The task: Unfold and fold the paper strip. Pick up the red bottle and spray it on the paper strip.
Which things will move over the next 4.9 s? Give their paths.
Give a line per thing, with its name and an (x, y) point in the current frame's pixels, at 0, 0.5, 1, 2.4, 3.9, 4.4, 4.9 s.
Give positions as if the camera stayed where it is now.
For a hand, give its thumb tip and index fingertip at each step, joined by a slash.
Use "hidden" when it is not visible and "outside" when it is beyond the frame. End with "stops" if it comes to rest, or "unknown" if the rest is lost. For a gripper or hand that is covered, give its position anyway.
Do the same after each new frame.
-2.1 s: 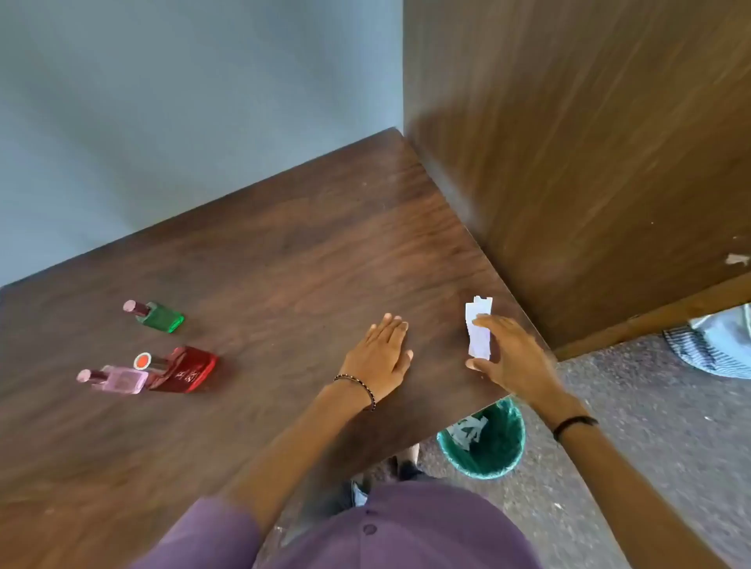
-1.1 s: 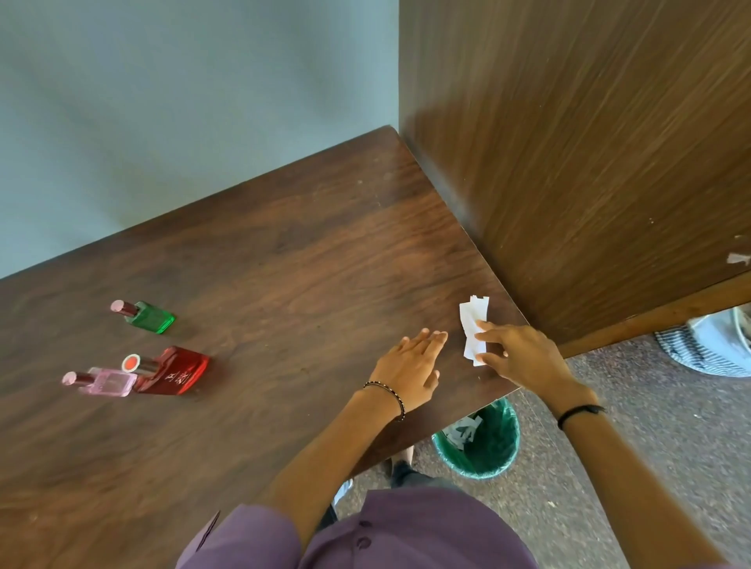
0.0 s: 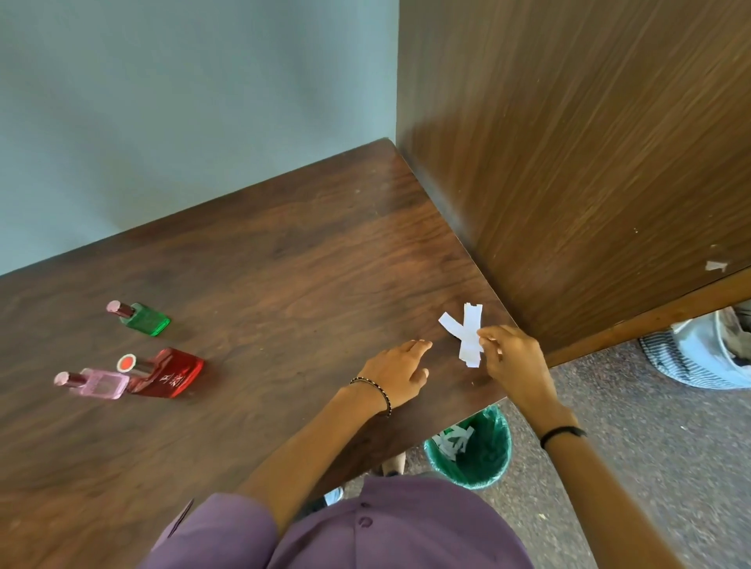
white paper strip: (459, 330) (454, 325) (412, 323) (415, 353) hidden (325, 341) (241, 390)
left hand: (424, 366)/(428, 339) (424, 364)/(426, 338) (421, 320)/(425, 335) (410, 346)/(420, 353) (430, 305)/(444, 330) (316, 331)/(321, 333) (231, 390)/(223, 386)
right hand: (487, 345)/(483, 337) (481, 332)/(478, 332) (422, 345)/(421, 335) (469, 327)/(472, 331) (465, 330)/(466, 329) (350, 344)/(341, 338) (178, 385)/(166, 341)

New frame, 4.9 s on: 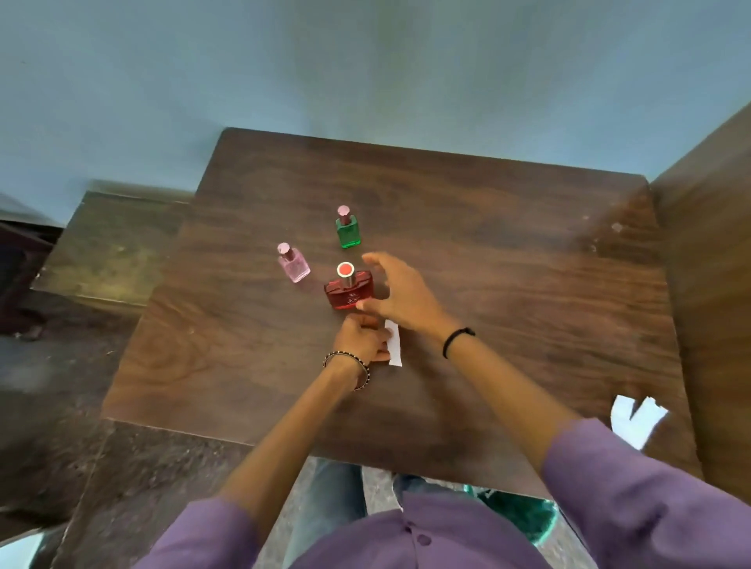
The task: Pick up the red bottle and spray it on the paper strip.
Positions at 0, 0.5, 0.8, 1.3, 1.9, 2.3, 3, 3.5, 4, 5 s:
red perfume bottle: (350, 291) (398, 284) (466, 317) (494, 344) (515, 336) (531, 370) (571, 362) (574, 330) (555, 323) (560, 320)
silver and red bottle cap: (346, 273) (404, 238) (466, 267) (496, 294) (516, 289) (512, 284) (521, 281) (527, 284) (534, 281) (532, 280)
white paper strip: (393, 340) (375, 338) (427, 301) (505, 289) (522, 293) (518, 270) (534, 299) (540, 306) (540, 312) (543, 303)
left hand: (387, 335)/(379, 327) (365, 329)/(378, 328) (420, 275)/(434, 290) (509, 282)/(500, 304) (533, 271)/(501, 310) (520, 264)/(506, 294) (538, 260)/(527, 284) (548, 263)/(537, 287) (554, 261)/(542, 286) (550, 262)/(534, 282)
right hand: (360, 308)/(366, 264) (379, 290)/(389, 270) (449, 321)/(448, 297) (470, 341)/(478, 321) (496, 331)/(508, 321) (516, 367)/(499, 345) (552, 368)/(571, 292) (554, 336)/(563, 281) (536, 325)/(545, 279) (538, 321)/(556, 275)

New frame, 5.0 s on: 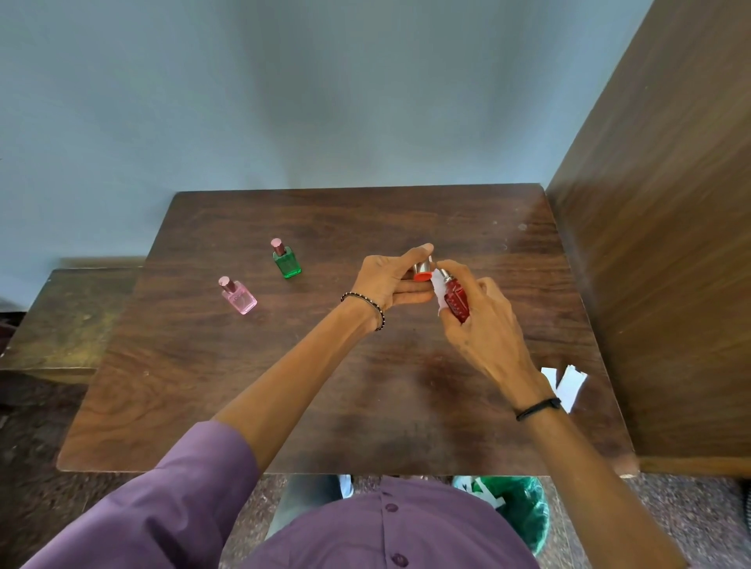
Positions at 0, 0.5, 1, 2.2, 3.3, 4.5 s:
red perfume bottle: (456, 299) (461, 298) (471, 300) (439, 314) (407, 252) (374, 216)
silver and red bottle cap: (424, 269) (426, 269) (418, 269) (432, 264) (398, 209) (374, 196)
white paper strip: (439, 287) (442, 285) (435, 279) (441, 258) (380, 263) (376, 253)
left hand: (433, 251)/(432, 272) (435, 250)/(436, 269) (422, 248)/(429, 263) (433, 250)/(440, 271) (375, 262)/(370, 253) (369, 250)/(359, 244)
right hand: (438, 303)/(441, 261) (444, 303)/(450, 256) (453, 302)/(456, 254) (420, 282)/(450, 282) (392, 249)/(402, 237) (366, 232)/(372, 209)

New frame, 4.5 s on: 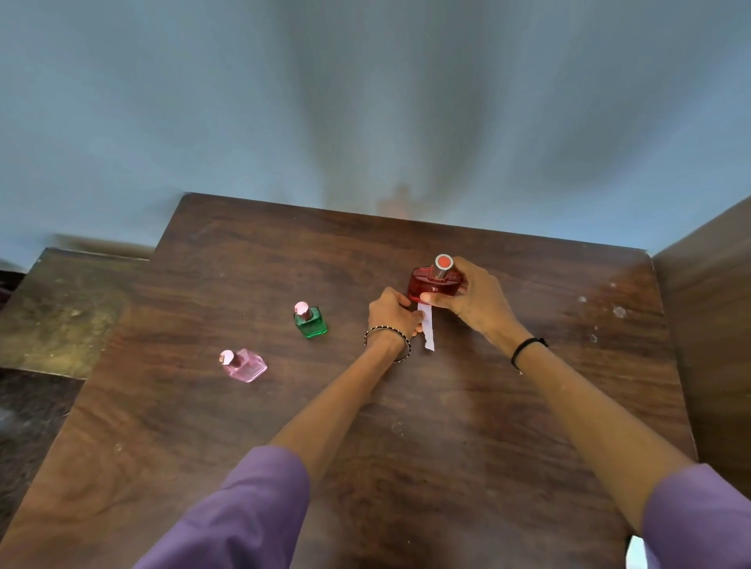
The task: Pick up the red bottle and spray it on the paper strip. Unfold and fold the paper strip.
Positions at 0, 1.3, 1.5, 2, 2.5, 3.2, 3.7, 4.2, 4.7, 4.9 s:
left hand: (416, 314)/(406, 307) (551, 521)/(554, 521) (580, 550)/(582, 542) (585, 561)/(586, 557) (627, 538)/(620, 563) (576, 498)/(567, 497) (598, 543)/(580, 526) (578, 533)/(550, 469) (579, 541)/(559, 494) (573, 551)/(540, 473)
right hand: (419, 300)/(432, 269) outside/(594, 521) outside/(623, 551) outside/(644, 562) outside (591, 560)/(568, 542) (594, 562)/(593, 543) outside/(598, 553) (584, 564)/(590, 534) (575, 567)/(575, 543)

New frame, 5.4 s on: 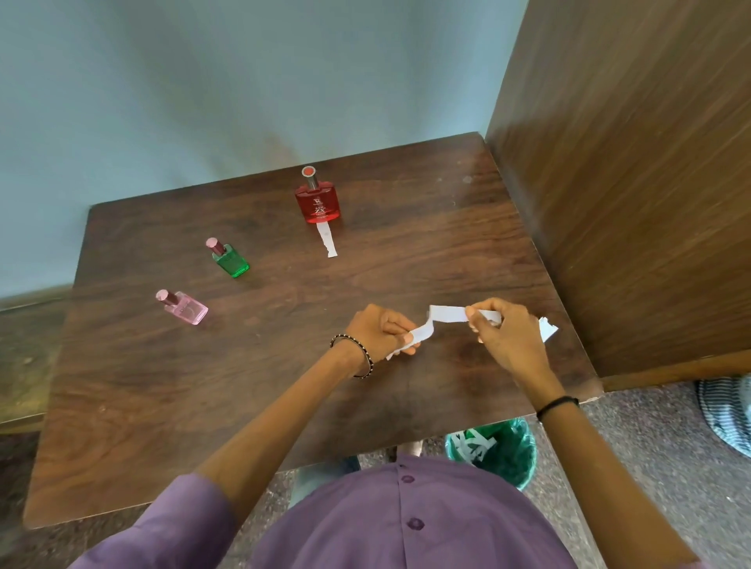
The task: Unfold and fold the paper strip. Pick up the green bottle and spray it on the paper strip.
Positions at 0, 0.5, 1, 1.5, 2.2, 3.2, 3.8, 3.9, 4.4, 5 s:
green perfume bottle: (231, 260) (231, 260) (231, 260) (231, 260) (231, 260) (276, 271) (357, 317) (364, 320) (379, 322) (414, 324)
metallic pink bottle cap: (215, 245) (215, 245) (215, 245) (215, 245) (215, 245) (265, 239) (330, 283) (338, 285) (343, 275) (353, 269)
white paper strip: (413, 338) (417, 345) (430, 327) (399, 313) (292, 318) (270, 318) (323, 302) (331, 306) (340, 286) (345, 291)
white paper strip: (462, 314) (518, 325) (516, 327) (527, 336) stops
left hand: (404, 339)/(414, 337) (414, 350)/(411, 331) (423, 334)/(424, 326) (400, 323)/(400, 323) (290, 301)/(295, 306) (263, 302)/(267, 297) (319, 273)/(340, 270) (335, 271)/(350, 273) (344, 260)/(357, 276) (350, 252)/(362, 266)
right hand: (470, 306)/(470, 317) (525, 334)/(530, 333) (503, 324)/(513, 320) (402, 316)/(397, 325) (307, 304)/(310, 308) (262, 271)/(271, 269) (336, 304)/(334, 310) (341, 304)/(337, 311) (353, 319)/(365, 327) (397, 300)/(373, 272)

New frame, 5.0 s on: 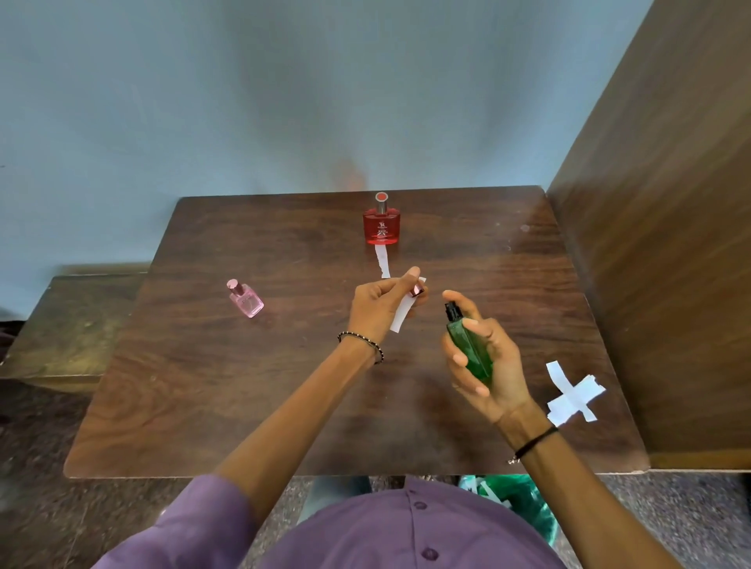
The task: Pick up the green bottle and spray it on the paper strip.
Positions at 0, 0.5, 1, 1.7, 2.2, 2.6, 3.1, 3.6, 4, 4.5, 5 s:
green perfume bottle: (471, 351) (441, 326) (442, 322) (445, 329) (467, 320) (459, 319) (462, 318) (466, 319) (487, 312) (497, 326) (509, 318)
metallic pink bottle cap: (418, 289) (428, 285) (431, 281) (440, 285) (443, 280) (446, 275) (454, 269) (458, 270) (458, 269) (460, 268) (467, 268)
white paper strip: (404, 309) (420, 309) (423, 304) (428, 310) (439, 306) (439, 296) (447, 293) (451, 293) (456, 297) stops
left hand: (416, 273)/(422, 288) (428, 273)/(436, 294) (427, 269)/(435, 294) (437, 274)/(443, 301) (439, 269)/(451, 286) (441, 264)/(454, 280) (446, 260)/(460, 276) (449, 262)/(463, 278) (452, 260)/(467, 272) (455, 260)/(468, 273) (458, 259)/(470, 274)
right hand: (461, 323)/(438, 295) (421, 326)/(420, 296) (420, 318)/(426, 286) (421, 324)/(430, 296) (444, 314)/(451, 285) (435, 311)/(446, 278) (438, 309)/(452, 279) (442, 308)/(456, 280) (459, 299)/(484, 276) (490, 293)/(468, 298) (500, 276)/(491, 279)

